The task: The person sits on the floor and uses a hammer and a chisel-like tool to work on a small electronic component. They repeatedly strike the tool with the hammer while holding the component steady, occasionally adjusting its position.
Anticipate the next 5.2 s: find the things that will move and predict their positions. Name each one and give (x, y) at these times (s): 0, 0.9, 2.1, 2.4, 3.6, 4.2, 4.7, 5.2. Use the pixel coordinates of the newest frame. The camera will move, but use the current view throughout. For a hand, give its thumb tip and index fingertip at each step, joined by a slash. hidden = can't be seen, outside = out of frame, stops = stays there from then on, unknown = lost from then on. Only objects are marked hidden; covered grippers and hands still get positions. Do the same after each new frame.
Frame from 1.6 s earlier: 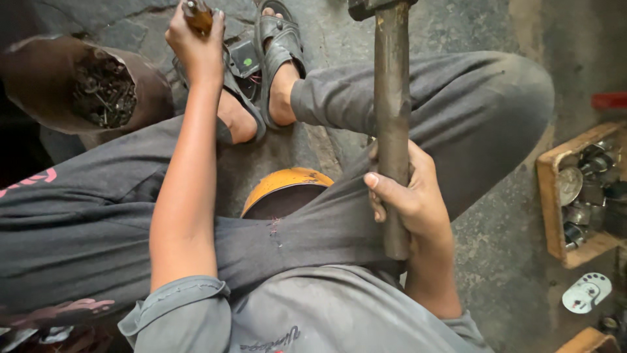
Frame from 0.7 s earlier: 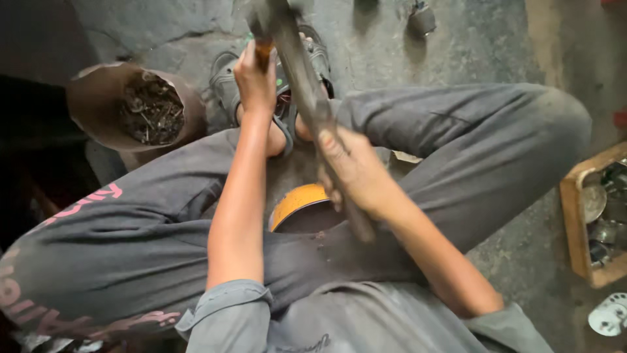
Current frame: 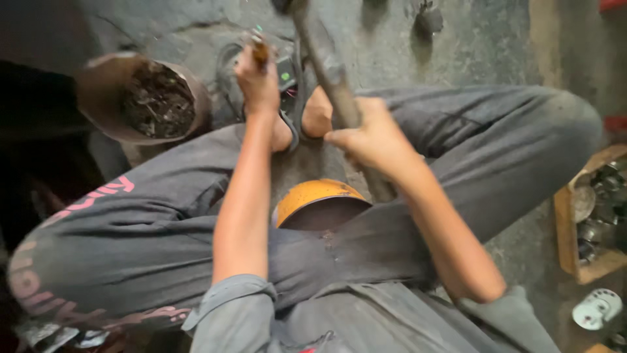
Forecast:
hammer with long grey handle: (331, 80) (369, 71) (403, 65) (377, 68) (322, 100) (369, 70) (394, 79) (377, 78)
amber-handled screwdriver used as a chisel: (261, 59) (226, 40) (265, 46) (265, 50) (249, 42) (274, 39) (250, 40) (226, 41)
left hand: (276, 52)/(267, 42) (242, 29)/(232, 33) (274, 42)/(258, 26) (276, 48)/(262, 38) (263, 38)/(250, 34) (278, 39)/(269, 35) unknown
right hand: (329, 133)/(341, 127) (340, 111)/(352, 107) (359, 95)/(383, 79) (340, 114)/(353, 107) (314, 141)/(320, 127) (350, 118)/(361, 115) (334, 116)/(349, 110) (345, 123)/(359, 117)

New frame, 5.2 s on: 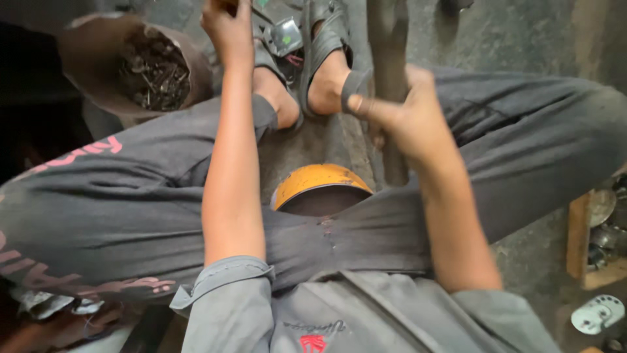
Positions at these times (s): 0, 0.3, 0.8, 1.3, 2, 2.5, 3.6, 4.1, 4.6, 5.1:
hammer with long grey handle: (389, 54) (364, 69) (352, 71) (338, 77) (333, 44) (396, 19) (339, 68) (342, 22) (323, 62) (396, 26)
amber-handled screwdriver used as a chisel: (231, 6) (232, 6) (235, 13) (262, 16) (299, 20) (267, 27) (249, 8) (269, 15) (249, 20) (232, 15)
left hand: outside outside outside/(238, 3) (264, 9)/(251, 11) (300, 23)/outside (282, 22)/(270, 15) outside/(254, 2) (280, 9)/(269, 2) (269, 6)/(256, 2) (249, 3)/(242, 10)
right hand: (350, 103)/(367, 98) (340, 109)/(357, 108) (329, 103)/(347, 104) (323, 119)/(336, 115) (330, 125)/(347, 120) (361, 63)/(386, 61) (329, 130)/(342, 123) (319, 64)/(339, 66) (326, 118)/(335, 111) (354, 115)/(378, 105)

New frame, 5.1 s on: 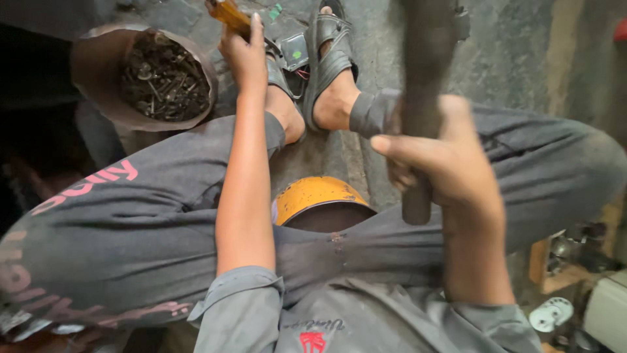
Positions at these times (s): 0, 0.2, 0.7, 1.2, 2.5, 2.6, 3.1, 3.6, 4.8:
hammer with long grey handle: (424, 74) (363, 100) (339, 81) (391, 26) (344, 93) (369, 55) (367, 72) (361, 72) (354, 96)
amber-handled screwdriver used as a chisel: (238, 24) (242, 10) (258, 17) (282, 25) (301, 56) (277, 29) (243, 1) (247, 5) (234, 8)
left hand: (256, 15)/(248, 20) (263, 5)/(253, 8) (277, 6)/(264, 3) (296, 18)/(283, 9) (289, 1)/outside (289, 4)/(280, 2) (272, 1)/outside (267, 5)/outside outside/(245, 2)
right hand: (377, 149)/(400, 141) (343, 143)/(356, 138) (334, 145)/(340, 133) (379, 98)/(400, 90) (346, 130)/(348, 112) (365, 129)/(372, 117) (355, 130)/(364, 107) (345, 128)/(354, 94) (341, 146)/(348, 138)

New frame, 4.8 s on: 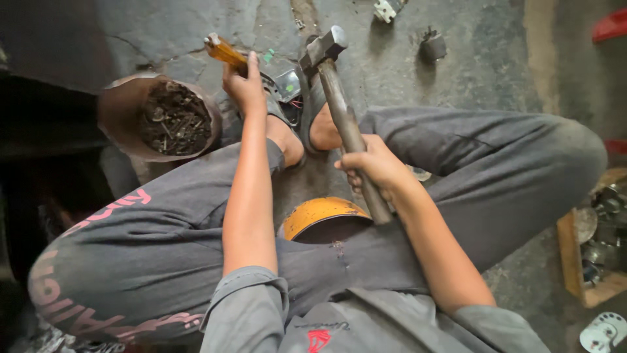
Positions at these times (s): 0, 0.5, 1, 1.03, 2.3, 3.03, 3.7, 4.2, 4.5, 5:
hammer with long grey handle: (344, 120) (326, 124) (311, 126) (312, 124) (344, 103) (407, 65) (371, 95) (342, 115) (346, 111) (344, 110)
amber-handled screwdriver used as a chisel: (235, 61) (239, 57) (256, 49) (253, 48) (257, 65) (244, 58) (231, 64) (233, 62) (240, 62) (244, 58)
left hand: (253, 50)/(244, 55) (256, 49)/(240, 44) (274, 55)/(267, 52) (274, 55)/(267, 50) (277, 53)/(265, 53) (263, 49)/(250, 50) (246, 54)/(239, 54) (248, 51)/(242, 52) (255, 55)/(249, 55) (259, 54)/(253, 57)
right hand: (337, 165)/(344, 157) (326, 166)/(330, 161) (320, 179)/(323, 160) (320, 174)/(323, 153) (354, 141)/(362, 137) (384, 127)/(397, 119) (360, 144)/(365, 132) (341, 162)/(347, 155) stops

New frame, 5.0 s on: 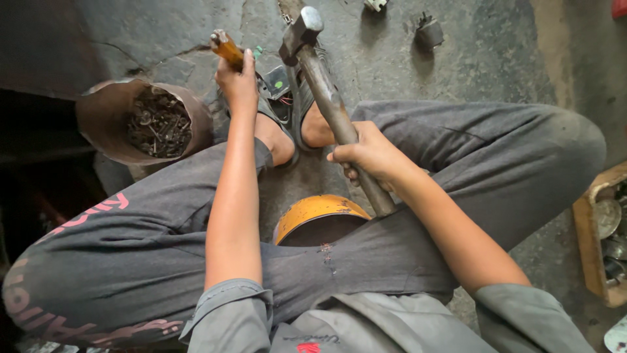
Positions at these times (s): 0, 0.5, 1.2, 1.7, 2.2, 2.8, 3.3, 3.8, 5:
amber-handled screwdriver used as a chisel: (233, 57) (223, 61) (234, 59) (252, 55) (231, 55) (242, 54) (242, 55) (238, 51) (249, 48)
left hand: (248, 51)/(243, 55) (239, 54)/(235, 55) (249, 54)/(244, 58) (264, 52)/(255, 51) (247, 52)/(240, 55) (256, 50)/(247, 51) (255, 52)/(245, 50) (251, 53)/(249, 42) (263, 46)/(257, 47)
right hand: (331, 157)/(339, 149) (331, 160)/(335, 155) (329, 157)/(336, 151) (330, 150)/(333, 139) (327, 159)/(327, 146) (339, 146)/(339, 140) unknown

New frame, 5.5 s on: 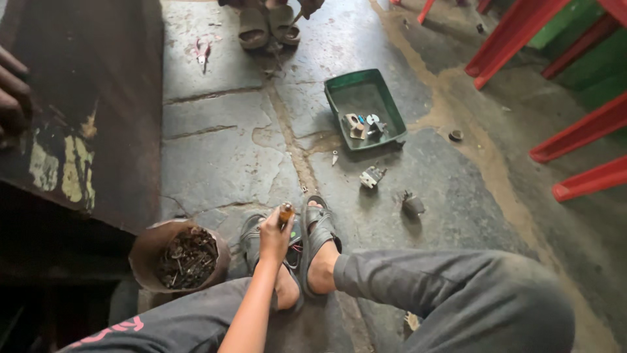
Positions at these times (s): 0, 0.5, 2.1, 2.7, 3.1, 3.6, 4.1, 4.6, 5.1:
hammer with long grey handle: hidden hidden (318, 274) (345, 280) (345, 281) (350, 291) stops
amber-handled screwdriver used as a chisel: (284, 217) (281, 222) (249, 212) (281, 209) (273, 210) (278, 210) stops
left hand: (292, 217)/(287, 211) (289, 220)/(283, 215) (266, 208)/(257, 210) (290, 210)/(280, 205) (284, 209)/(274, 204) (288, 209)/(277, 203) stops
right hand: (351, 283)/(349, 282) (347, 288)/(344, 284) (304, 293)/(303, 275) (335, 317)/(338, 302) (338, 317)/(344, 308) stops

